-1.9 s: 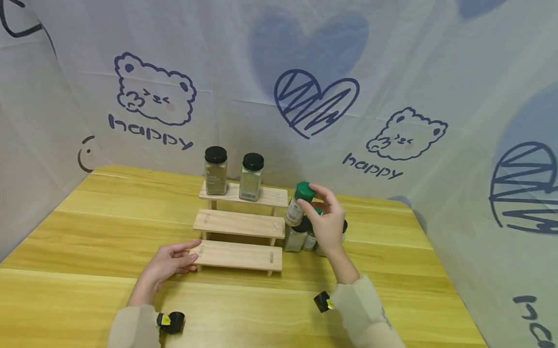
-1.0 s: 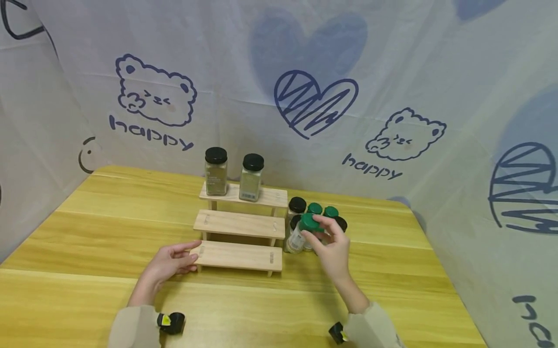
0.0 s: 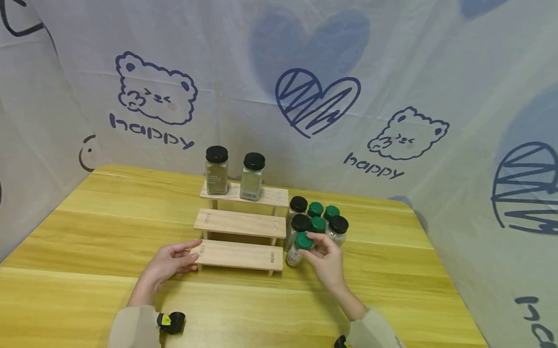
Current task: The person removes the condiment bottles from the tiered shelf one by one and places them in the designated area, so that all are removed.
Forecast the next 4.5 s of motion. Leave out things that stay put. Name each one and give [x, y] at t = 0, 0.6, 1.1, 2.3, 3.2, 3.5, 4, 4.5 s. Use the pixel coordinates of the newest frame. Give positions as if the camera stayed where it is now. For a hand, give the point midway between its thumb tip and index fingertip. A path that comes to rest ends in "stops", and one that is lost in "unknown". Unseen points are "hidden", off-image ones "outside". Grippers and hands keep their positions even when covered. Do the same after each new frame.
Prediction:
right hand: [299, 240] [297, 241] [297, 242] [295, 246] [278, 222] [267, 214] [260, 196] [258, 173]

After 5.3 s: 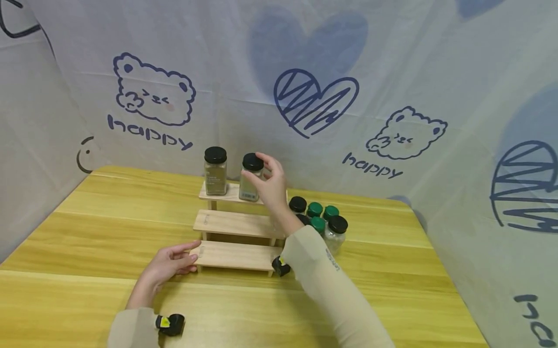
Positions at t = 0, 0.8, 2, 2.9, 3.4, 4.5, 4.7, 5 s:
black-capped jar of pale powder: [251, 178] [252, 179] [271, 195] [283, 222] [293, 243] [326, 259] [324, 258] [321, 253]
right hand: [249, 163] [252, 166] [274, 181] [286, 208] [297, 227] [328, 249] [327, 247] [321, 243]

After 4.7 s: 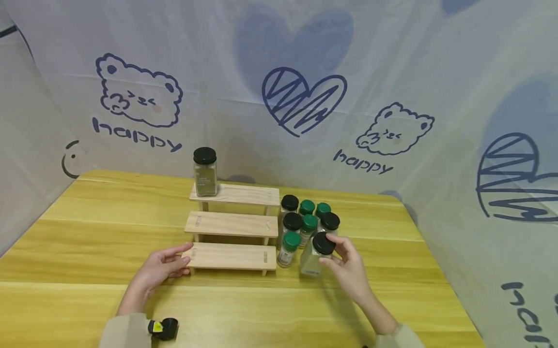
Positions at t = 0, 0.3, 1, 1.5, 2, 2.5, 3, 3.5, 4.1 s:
right hand: [319, 244] [314, 241] [306, 240] [306, 240] [306, 240] [308, 241] [317, 244] [308, 253] [287, 255]

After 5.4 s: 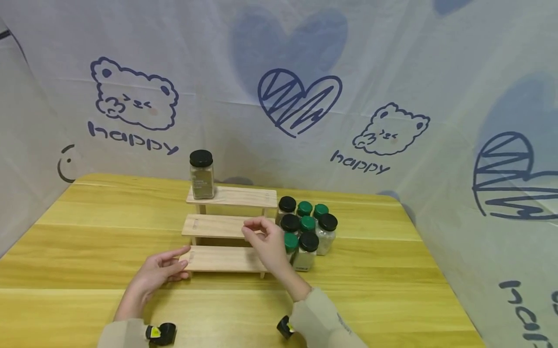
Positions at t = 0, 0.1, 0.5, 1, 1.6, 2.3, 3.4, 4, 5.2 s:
black-capped jar of brown powder: [202, 175] [202, 175] [202, 175] [202, 175] [202, 175] [202, 176] [220, 181] [234, 194] [269, 237]
right hand: [244, 224] [241, 219] [232, 205] [218, 182] [207, 167] [202, 170] [223, 172] [239, 184] [275, 227]

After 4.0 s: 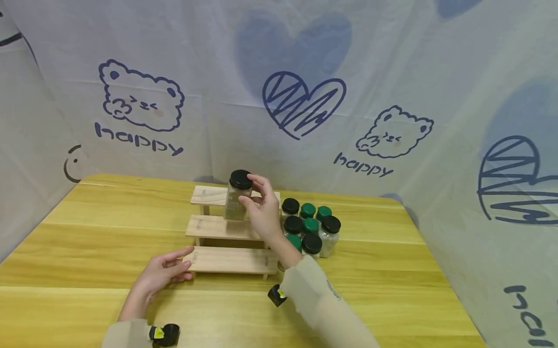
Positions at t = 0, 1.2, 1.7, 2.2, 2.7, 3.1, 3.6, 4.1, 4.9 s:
black-capped jar of brown powder: [238, 195] [272, 238] [284, 254] [300, 264] [321, 266] [336, 263] [333, 258] [330, 256] [327, 257]
right hand: [243, 185] [279, 228] [291, 241] [308, 253] [329, 256] [343, 254] [338, 248] [335, 247] [331, 249]

